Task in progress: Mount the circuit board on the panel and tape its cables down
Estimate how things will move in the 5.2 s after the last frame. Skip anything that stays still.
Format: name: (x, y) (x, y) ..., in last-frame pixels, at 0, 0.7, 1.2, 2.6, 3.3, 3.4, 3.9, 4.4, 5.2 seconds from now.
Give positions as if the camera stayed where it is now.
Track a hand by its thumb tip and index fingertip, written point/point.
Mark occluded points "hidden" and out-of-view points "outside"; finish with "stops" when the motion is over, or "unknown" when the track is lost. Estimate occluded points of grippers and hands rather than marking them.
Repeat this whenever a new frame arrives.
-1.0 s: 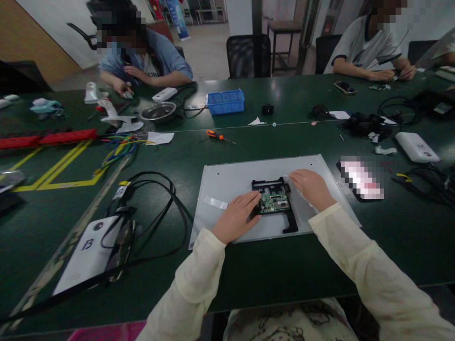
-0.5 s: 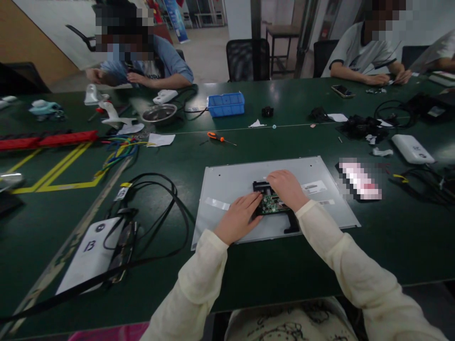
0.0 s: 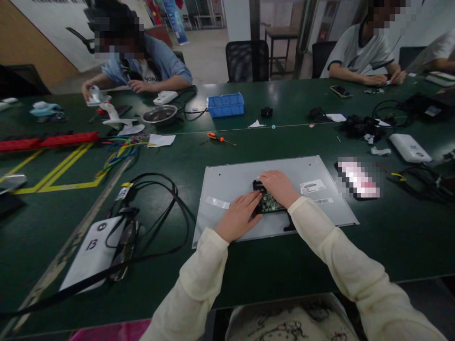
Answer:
long white tape strip: (218, 203) (218, 203) (218, 203) (218, 203) (218, 203) (218, 203) (218, 203) (222, 202) (241, 204)
small white tape piece: (304, 188) (304, 188) (304, 189) (292, 197) (292, 198) (292, 199) (295, 199) hidden hidden
left hand: (261, 215)/(264, 196) (261, 215)/(264, 195) (262, 215)/(265, 195) (262, 215)/(265, 196) (262, 214)/(266, 195) (263, 214)/(266, 196) (263, 213)/(264, 189) (217, 197)/(210, 189) (230, 195)/(230, 193)
right hand: (263, 183)/(261, 184) (289, 183)/(281, 176) (308, 194)/(305, 188) (293, 197)/(290, 197) (293, 200)/(291, 198) (293, 200)/(291, 198) (298, 195)/(294, 194) (291, 205)/(285, 202) (289, 210)/(280, 205)

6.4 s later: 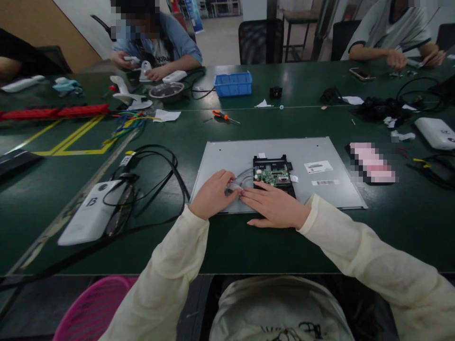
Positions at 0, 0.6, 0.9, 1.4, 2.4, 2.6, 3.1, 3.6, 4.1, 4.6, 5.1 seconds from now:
long white tape strip: (235, 189) (240, 190) (240, 191) (240, 191) hidden hidden (226, 182) (228, 183) (230, 184) hidden hidden
small white tape piece: (294, 178) (294, 178) (294, 178) (294, 178) (294, 178) (293, 177) (305, 170) (306, 169) stops
left hand: (238, 189)/(236, 184) (231, 184)/(233, 183) (230, 183)/(232, 183) (229, 181)/(233, 181) (244, 194)/(246, 193) (238, 185)/(241, 184) (233, 180)/(233, 178) (239, 186)/(241, 179) (241, 181)/(240, 185) (259, 151)/(260, 146) (264, 156)/(264, 149)
right hand: (248, 225)/(239, 201) (248, 217)/(246, 207) (249, 218)/(248, 210) (251, 214)/(244, 202) (296, 185)/(291, 175) (299, 181)/(291, 176) (310, 174)/(301, 171) (297, 178)/(288, 174) (290, 187)/(280, 177) (283, 197)/(273, 184) (283, 196)/(272, 182)

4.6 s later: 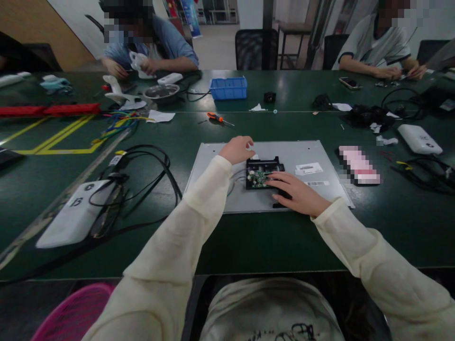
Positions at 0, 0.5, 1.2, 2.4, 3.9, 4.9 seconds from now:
small white tape piece: (255, 156) (256, 155) (255, 153) (253, 147) (254, 152) (252, 158)
left hand: (253, 154)/(254, 148) (258, 158)/(257, 152) (256, 158)/(256, 152) (257, 150)/(257, 146) (247, 163)/(251, 159) (246, 163)/(251, 159)

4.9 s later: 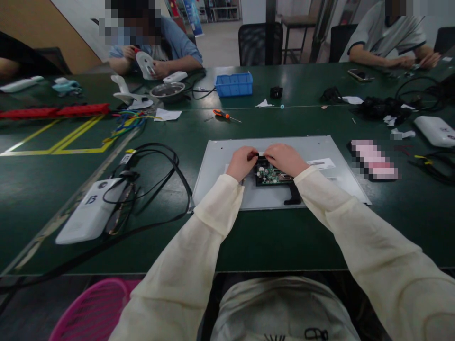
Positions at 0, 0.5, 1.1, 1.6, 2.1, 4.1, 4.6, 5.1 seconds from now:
small white tape piece: hidden hidden (310, 165) (308, 167) (295, 175) stops
right hand: (267, 157)/(265, 159) (268, 155)/(267, 157) (314, 163)/(309, 156) (310, 168)/(308, 167) (297, 174)/(294, 175) (299, 167)/(295, 166) stops

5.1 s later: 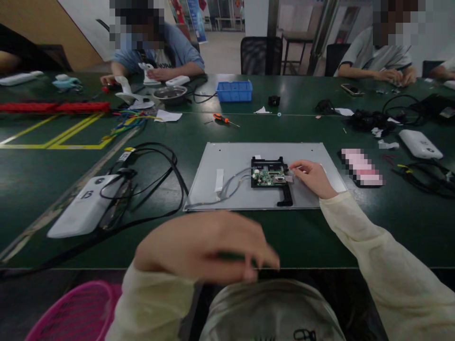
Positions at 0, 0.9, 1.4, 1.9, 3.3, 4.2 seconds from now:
long white tape strip: (220, 180) (218, 164) (235, 185) (233, 187) (237, 191) (237, 191)
right hand: (294, 170)/(290, 169) (273, 189)/(265, 175) (254, 217)/(243, 195) (250, 224)/(240, 203) (255, 225)/(244, 207) (291, 177)/(291, 172)

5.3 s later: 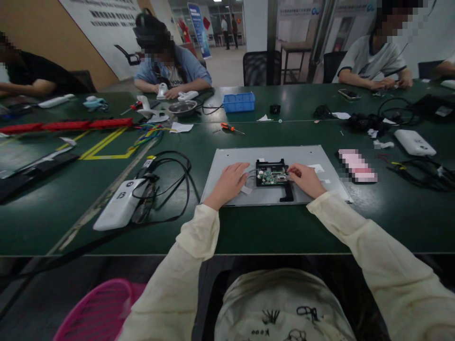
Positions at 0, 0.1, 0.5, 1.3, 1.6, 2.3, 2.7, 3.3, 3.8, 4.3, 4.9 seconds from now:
small white tape piece: (289, 177) (288, 177) (290, 177) (286, 176) (286, 176) (287, 174) (287, 175) (290, 178) (297, 174) (301, 172) hidden
left hand: (246, 175)/(251, 166) (243, 172)/(248, 163) (236, 166)/(241, 157) (248, 178)/(252, 171) (252, 182)/(256, 176) (254, 188)/(256, 181) (253, 189)/(255, 182) (248, 189)/(254, 189) (243, 187)/(254, 185) (240, 184)/(249, 185) (237, 177)/(242, 177)
right hand: (291, 175)/(287, 173) (291, 175)/(287, 173) (291, 175)/(287, 173) (287, 178)/(285, 171) (287, 177)/(285, 172) (288, 177)/(285, 172) (289, 184)/(285, 169) (292, 179)/(289, 176) (301, 172)/(298, 171) (297, 174)/(293, 172) (300, 170)/(295, 169)

